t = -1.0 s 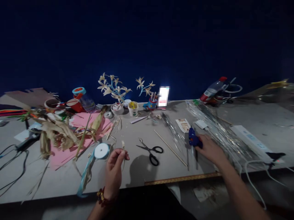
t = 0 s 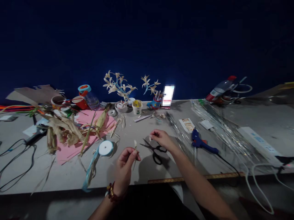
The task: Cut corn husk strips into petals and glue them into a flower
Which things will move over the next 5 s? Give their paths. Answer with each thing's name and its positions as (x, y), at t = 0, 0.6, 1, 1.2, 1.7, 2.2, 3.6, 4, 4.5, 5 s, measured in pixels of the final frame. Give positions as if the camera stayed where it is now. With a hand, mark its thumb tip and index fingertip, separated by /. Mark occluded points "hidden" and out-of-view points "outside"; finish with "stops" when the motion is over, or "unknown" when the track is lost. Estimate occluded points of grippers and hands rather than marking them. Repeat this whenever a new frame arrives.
corn husk flower bud on a thin stem: (136, 147) (147, 147) (148, 147) stops
small corn husk petal: (150, 139) (153, 147) (154, 148) (153, 149) (152, 150) stops
left hand: (135, 150)/(136, 154) (146, 149)/(147, 155) (147, 149)/(148, 155) (148, 150)/(148, 155) (148, 151)/(149, 156) (148, 151)/(149, 156) (149, 152)/(149, 158) stops
right hand: (150, 135)/(151, 138) (153, 146)/(155, 142) (155, 148)/(158, 146) (154, 149)/(157, 150) (154, 150)/(155, 150) (154, 150)/(154, 152) (153, 151)/(154, 152) stops

